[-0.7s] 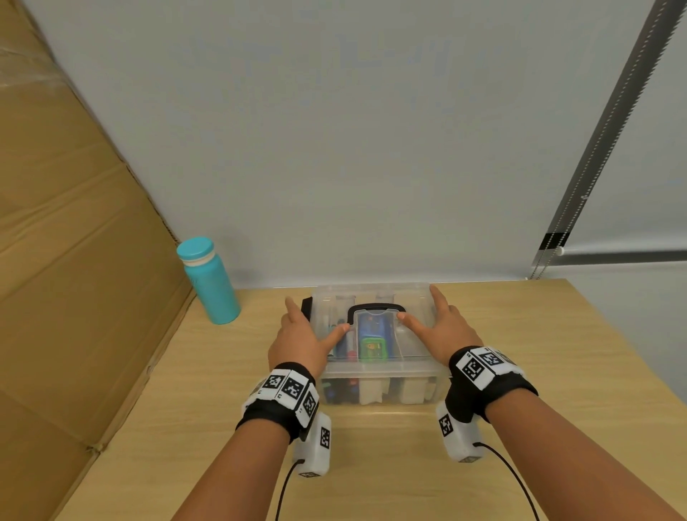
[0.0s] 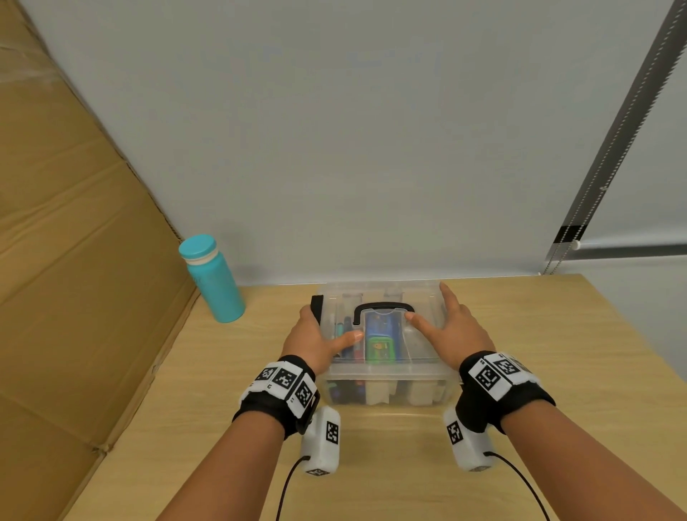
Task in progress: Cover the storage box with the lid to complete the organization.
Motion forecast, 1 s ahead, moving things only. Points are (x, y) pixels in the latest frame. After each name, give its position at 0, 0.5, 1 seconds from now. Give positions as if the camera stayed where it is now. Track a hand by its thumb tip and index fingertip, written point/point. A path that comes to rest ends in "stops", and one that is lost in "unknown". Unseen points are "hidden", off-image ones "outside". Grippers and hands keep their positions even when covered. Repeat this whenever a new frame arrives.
left hand: (359, 333)/(320, 309) (366, 332)/(309, 295) (359, 334)/(325, 301)
right hand: (409, 314)/(443, 283) (406, 316)/(462, 305) (411, 316)/(451, 301)

